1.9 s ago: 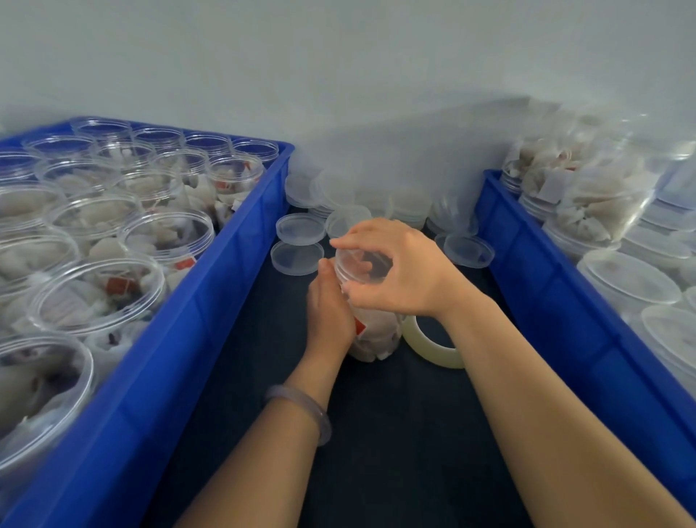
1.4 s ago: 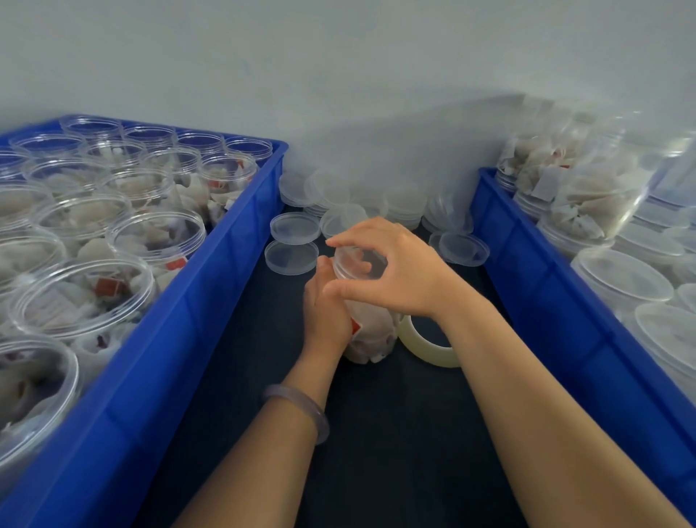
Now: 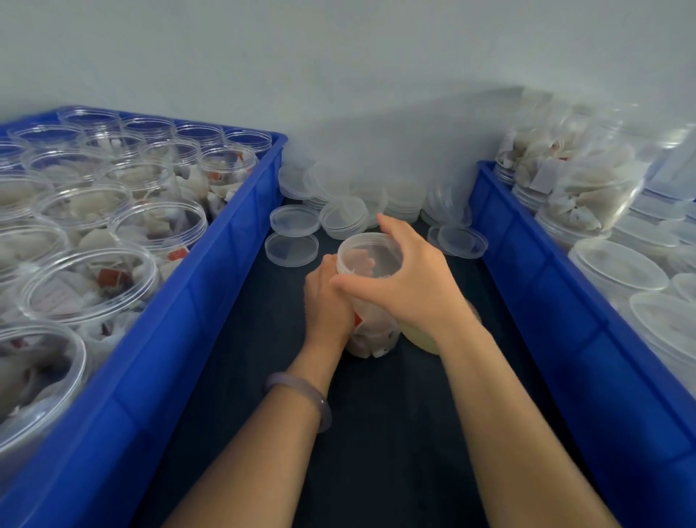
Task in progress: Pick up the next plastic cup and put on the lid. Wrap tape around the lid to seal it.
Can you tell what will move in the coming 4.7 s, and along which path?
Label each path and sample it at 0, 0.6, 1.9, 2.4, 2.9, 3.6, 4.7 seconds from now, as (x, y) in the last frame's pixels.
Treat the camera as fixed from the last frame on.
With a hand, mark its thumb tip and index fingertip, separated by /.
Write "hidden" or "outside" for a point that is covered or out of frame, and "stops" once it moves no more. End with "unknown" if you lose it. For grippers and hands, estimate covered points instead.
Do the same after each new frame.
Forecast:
clear plastic cup of tea bags: (371, 317) (373, 322) (357, 285) stops
roll of clear tape: (437, 327) (437, 327) (434, 306) (428, 297) (431, 311) (426, 316) (420, 318)
left hand: (357, 258)/(365, 261) (320, 256)/(369, 270) (368, 269)/(332, 227) (438, 325)/(417, 273) (402, 306)/(406, 293) (399, 313)/(399, 306) (392, 312)/(399, 330)
right hand: (327, 271)/(375, 213) (328, 284)/(404, 224) (444, 306)/(435, 321) (436, 316)/(421, 324) (444, 322)/(431, 334) (438, 327)/(425, 339) (405, 330)/(407, 296)

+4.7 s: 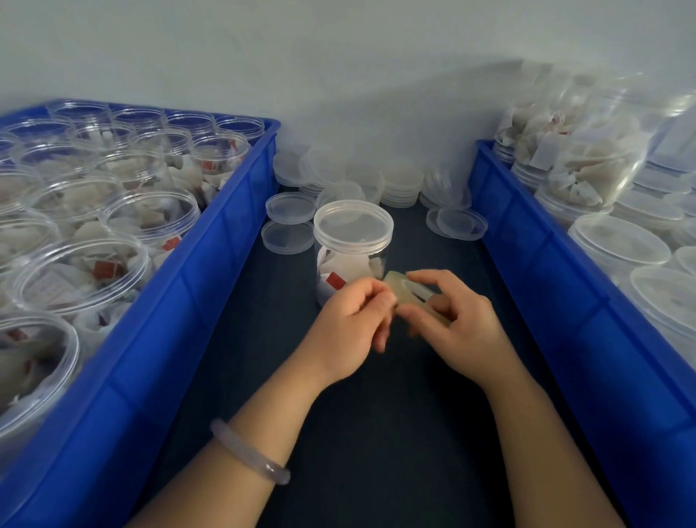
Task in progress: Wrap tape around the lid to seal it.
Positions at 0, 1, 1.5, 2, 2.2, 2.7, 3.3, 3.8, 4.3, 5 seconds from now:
clear plastic cup of tea bags: (349, 268) (352, 273) (346, 289) (345, 330) (345, 339) (339, 320) (333, 317) (342, 326) (340, 330) (336, 322)
translucent round plastic lid: (353, 224) (353, 225) (342, 230) (356, 258) (360, 268) (351, 252) (337, 251) (352, 256) (351, 262) (341, 255)
roll of clear tape: (415, 298) (417, 238) (421, 252) (416, 273) (414, 284) (420, 319) hidden hidden (415, 276) (410, 287)
left hand: (389, 295)/(395, 313) (390, 266)/(350, 219) (370, 253)/(341, 225) (344, 271)/(342, 238) (354, 284)/(346, 245) (368, 262)/(352, 241) (350, 240)/(352, 253) (336, 236)/(341, 235) (366, 267)/(345, 238) (370, 285)/(323, 209)
right hand: (401, 311)/(403, 277) (383, 250)/(382, 258) (366, 252)/(392, 227) (403, 279)/(384, 250) (384, 294)/(371, 243) (364, 336)/(374, 240) (387, 264)/(377, 246) (382, 266)/(371, 243) (410, 277)/(390, 248) (379, 292)/(367, 240)

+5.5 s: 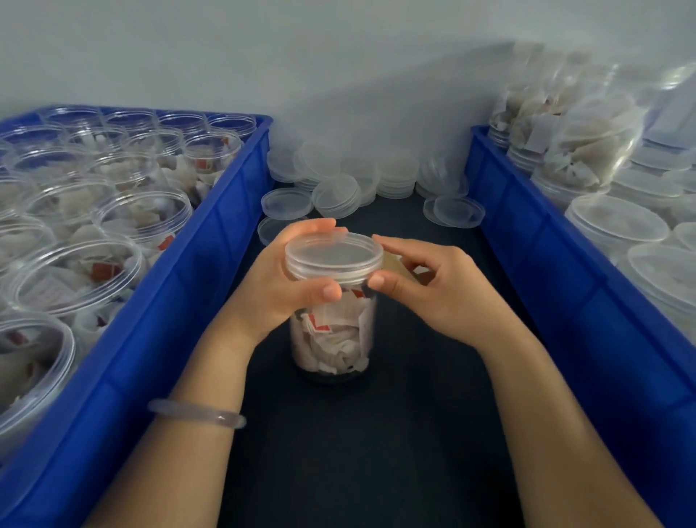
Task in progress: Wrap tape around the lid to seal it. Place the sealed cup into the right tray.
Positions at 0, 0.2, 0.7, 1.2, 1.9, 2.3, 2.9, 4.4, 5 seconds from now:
clear plastic cup of tea bags: (334, 323) (338, 309) (329, 303) (330, 308) (315, 276) (311, 269) (325, 286) outside outside
translucent round plastic lid: (334, 255) (340, 253) (343, 247) (361, 247) (325, 230) (306, 222) (320, 236) outside outside
roll of clear tape: (405, 272) (409, 260) (401, 263) (400, 259) (437, 291) (417, 294) stops
left hand: (359, 291)/(340, 223) (354, 307)/(351, 202) (362, 309)/(370, 220) (380, 294)/(377, 238) (365, 255)/(348, 218) (271, 203)/(301, 213) (270, 221)/(316, 229) outside outside
right hand: (371, 275)/(357, 233) (358, 285)/(364, 222) (369, 290)/(370, 237) (376, 277)/(368, 237) (391, 294)/(399, 290) (345, 288)/(364, 249) (357, 254)/(354, 243) outside outside

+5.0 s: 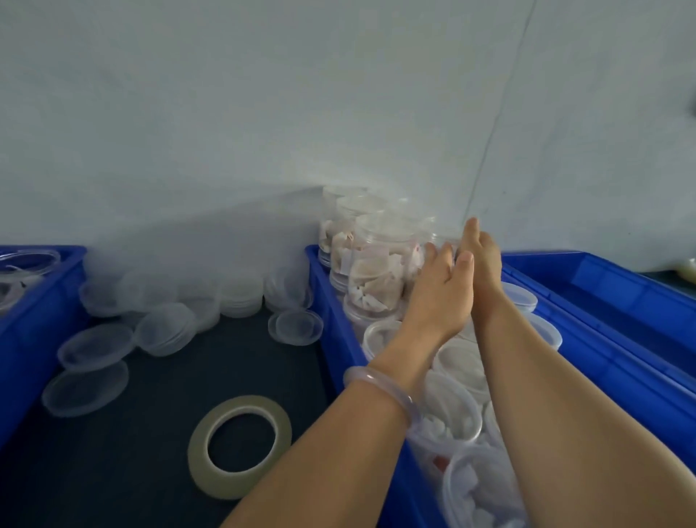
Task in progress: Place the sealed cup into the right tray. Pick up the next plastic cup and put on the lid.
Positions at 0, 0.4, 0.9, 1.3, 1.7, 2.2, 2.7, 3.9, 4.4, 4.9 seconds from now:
clear plastic cup of tea bags: (451, 278) (442, 280) (421, 289) (404, 297) (385, 305) stops
clear plastic cup of tea bags: outside outside outside outside (65, 375) (87, 464) (111, 478) (138, 494) (117, 499) (132, 494)
translucent round plastic lid: (86, 388) (86, 388) (86, 388) (86, 388) (86, 388) (86, 388) (105, 407) (120, 413) (106, 423) (103, 439)
left hand: (462, 255)/(470, 271) (445, 239)/(449, 255) outside outside outside/(49, 311) (8, 405)/(78, 392) (26, 406)/(123, 400) (105, 432)/(95, 443) (73, 418)/(104, 437) (91, 421)/(106, 443)
right hand: (473, 221)/(455, 241) (459, 233)/(468, 247) outside outside (121, 288)/(116, 309) (130, 400)/(134, 388) (65, 459)/(37, 359) (31, 446)/(66, 401) (0, 520)/(61, 381) (52, 500)/(33, 424)

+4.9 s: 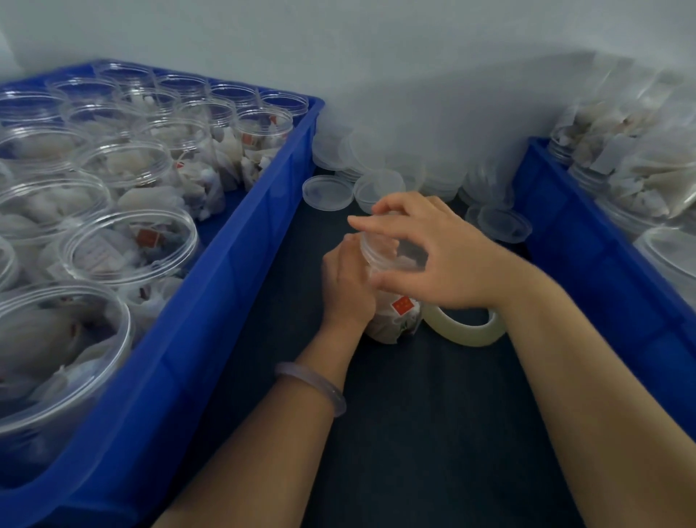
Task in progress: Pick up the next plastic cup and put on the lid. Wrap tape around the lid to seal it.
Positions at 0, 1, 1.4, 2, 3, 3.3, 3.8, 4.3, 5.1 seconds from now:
roll of clear tape: (465, 314) (465, 314) (465, 314) (465, 314) (468, 297) (491, 288) (481, 288) (473, 276) (464, 241)
clear plastic cup of tea bags: (393, 302) (394, 311) (399, 306) (406, 313) (386, 256) (386, 256) (386, 256) (386, 256) (389, 273)
translucent round plastic lid: (391, 246) (397, 243) (408, 243) (408, 246) (392, 215) (392, 215) (392, 215) (392, 215) (392, 220)
left hand: (360, 235)/(380, 254) (388, 251)/(379, 251) (379, 246)/(400, 230) (443, 333)/(407, 238) (439, 282)/(428, 260) (453, 299)/(445, 259) (441, 291)/(437, 292) (429, 268)/(435, 285) (422, 264)/(384, 213)
right hand: (367, 274)/(345, 215) (353, 259)/(395, 204) (361, 275)/(398, 219) (364, 273)/(402, 213) (439, 331)/(442, 311) (452, 336)/(448, 293) (431, 328)/(437, 288) (449, 288)/(441, 281) (419, 246)/(420, 254)

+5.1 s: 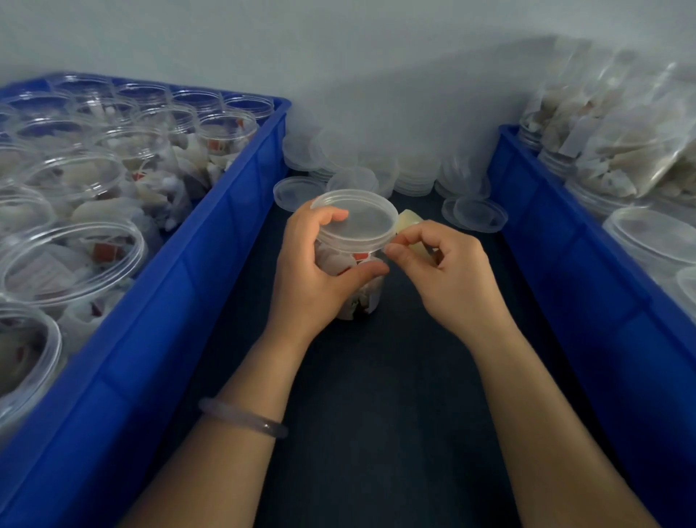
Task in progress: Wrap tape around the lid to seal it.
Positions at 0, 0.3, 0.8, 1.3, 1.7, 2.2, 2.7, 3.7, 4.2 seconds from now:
roll of clear tape: (416, 234) (416, 238) (443, 266) (449, 275) (434, 262) (445, 256) (441, 272) (438, 269) (439, 266)
clear plastic cup of tea bags: (355, 272) (355, 276) (360, 303) (358, 284) (368, 284) stops
translucent round plastic lid: (355, 218) (355, 221) (363, 237) (359, 229) stops
left hand: (387, 260)/(347, 211) (391, 262)/(345, 215) (386, 267)/(354, 226) (394, 275)/(347, 223) (416, 279)/(403, 253) (398, 269)/(396, 249) (401, 260)/(393, 262) (406, 278)/(401, 274) (404, 280)/(403, 276)
right hand: (384, 243)/(385, 251) (382, 246)/(389, 257) (404, 279)/(428, 250) (435, 293)/(414, 229) (412, 291)/(405, 241) (421, 284)/(414, 261) (424, 287)/(432, 263) (414, 294)/(422, 265) (413, 296)/(423, 266)

